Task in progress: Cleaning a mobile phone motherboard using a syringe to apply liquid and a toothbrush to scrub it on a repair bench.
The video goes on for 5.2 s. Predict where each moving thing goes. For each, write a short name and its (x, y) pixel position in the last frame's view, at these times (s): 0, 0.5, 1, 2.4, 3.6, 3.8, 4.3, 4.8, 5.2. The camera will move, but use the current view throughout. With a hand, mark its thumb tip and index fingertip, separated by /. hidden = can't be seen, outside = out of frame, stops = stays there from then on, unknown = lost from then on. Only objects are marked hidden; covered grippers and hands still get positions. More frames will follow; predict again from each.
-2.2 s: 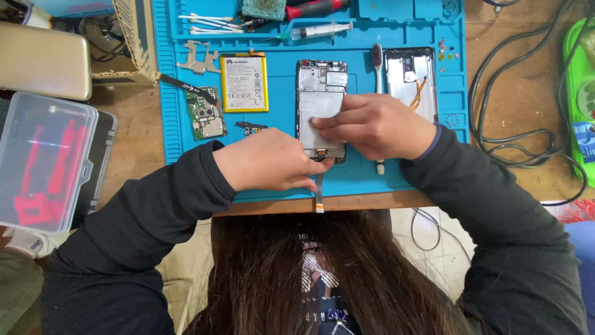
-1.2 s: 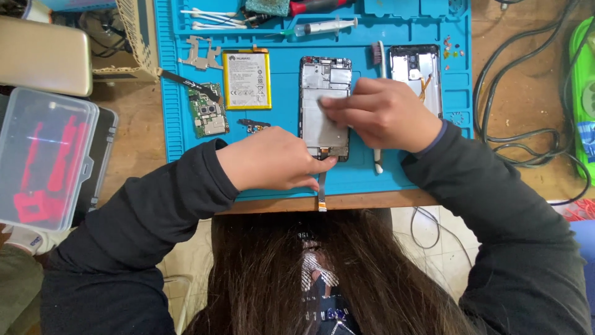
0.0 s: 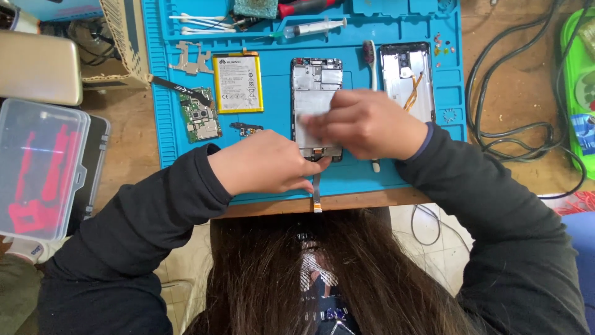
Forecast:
cotton swab with dirty tip: (304, 119) (306, 142) (313, 137) (310, 122) (306, 109) (307, 110) (306, 120) (305, 129) (304, 137)
right hand: (318, 138)/(319, 138) (322, 156)/(318, 152) (334, 134)/(326, 138) (324, 120)/(319, 124) (317, 116)/(317, 120) (317, 119)/(318, 124) (317, 118)/(317, 121) (316, 125)/(318, 128) (320, 143)/(321, 146)

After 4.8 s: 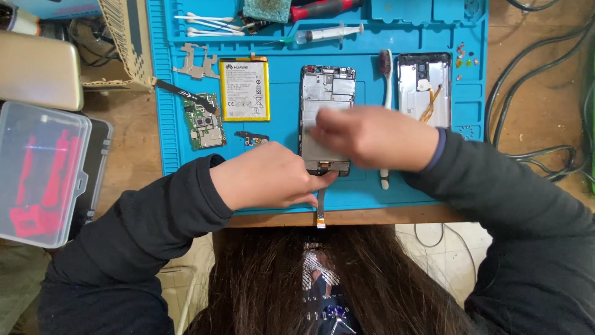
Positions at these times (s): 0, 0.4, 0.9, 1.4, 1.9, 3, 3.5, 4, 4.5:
cotton swab with dirty tip: (312, 145) (311, 152) (316, 137) (321, 121) (319, 112) (348, 111) (364, 122) (333, 169) (308, 168)
left hand: (316, 204)/(321, 185) (316, 207)/(316, 187) (316, 206)/(319, 186) (317, 204)/(324, 183) (317, 204)/(324, 183) (312, 198)/(333, 177) (329, 151)/(308, 151) (329, 130)/(320, 132) (327, 121)/(317, 123)
right hand: (324, 141)/(325, 143) (326, 160)/(328, 163) (331, 146)/(335, 150) (336, 127)/(336, 130) (332, 128)/(331, 129) (382, 113)/(361, 110) (390, 122)/(379, 125) (353, 169)/(342, 170) (325, 187)/(322, 181)

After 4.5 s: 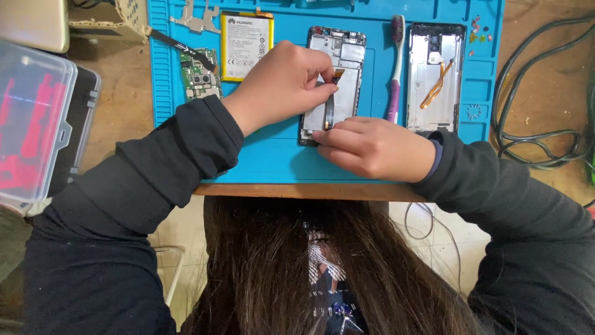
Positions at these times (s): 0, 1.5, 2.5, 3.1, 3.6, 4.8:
right hand: (329, 155)/(326, 148) (326, 141)/(319, 136) (323, 140)/(321, 139) (332, 151)/(317, 144) (330, 166)/(320, 155) (324, 154)/(313, 147)

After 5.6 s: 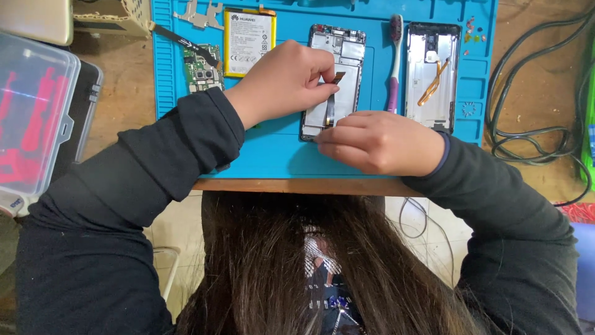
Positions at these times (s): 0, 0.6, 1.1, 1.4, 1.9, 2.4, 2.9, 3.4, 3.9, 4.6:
cotton swab with dirty tip: (315, 139) (309, 129) (319, 129) (320, 124) (345, 117) (339, 130) (351, 136) (349, 133) (347, 129) (362, 124)
right hand: (333, 153)/(324, 146) (322, 145)/(316, 137) (336, 143)/(331, 139) (336, 144)/(336, 140) (381, 114)/(355, 119) (370, 125)/(345, 129) (380, 117)/(356, 131) (376, 143)/(351, 137) (369, 143)/(351, 135) (384, 113)/(375, 118)

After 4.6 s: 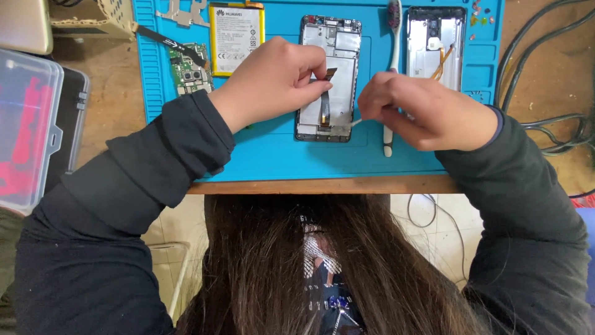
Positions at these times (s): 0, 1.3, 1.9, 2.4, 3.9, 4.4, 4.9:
cotton swab with dirty tip: (357, 122) (346, 130) (347, 132) (335, 141) (335, 136) (335, 134) (339, 128)
right hand: (380, 109)/(371, 115) (356, 131)/(357, 127) (364, 133)/(357, 128) (349, 143)/(346, 136) (346, 136)/(342, 130) (344, 140)/(343, 136) (352, 125)/(351, 127)

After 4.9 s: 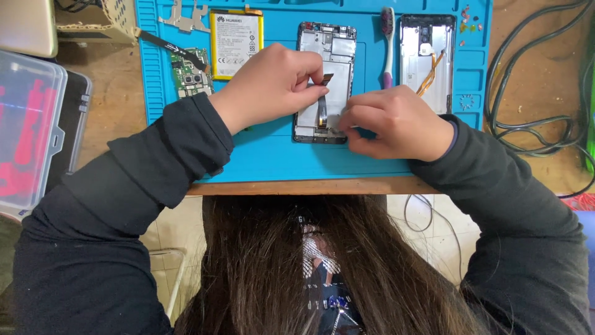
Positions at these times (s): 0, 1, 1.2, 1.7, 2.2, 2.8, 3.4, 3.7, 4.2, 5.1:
cotton swab with dirty tip: (337, 129) (329, 144) (333, 137) (340, 123) (331, 125) (377, 57) (372, 78) stops
black tweezers: (173, 48) (173, 48) (173, 48) (173, 48) (173, 48) (173, 48) hidden hidden hidden (243, 12)
left hand: (323, 89)/(310, 89) (320, 98)/(318, 87) (320, 103)/(311, 88) (320, 103)/(325, 83) (324, 100)/(321, 97) (317, 70)/(311, 69) (210, 22)/(199, 11) (208, 38)/(195, 36) (207, 72)/(198, 52) (236, 15)/(231, 16)
right hand: (349, 126)/(348, 128) (344, 158)/(345, 158) (346, 155)/(353, 149) (348, 140)/(363, 137) (343, 135)/(347, 135) (379, 82)/(382, 79) (385, 62)/(382, 65) (387, 58)/(383, 66) (381, 75)/(382, 73) (384, 77)/(384, 75)

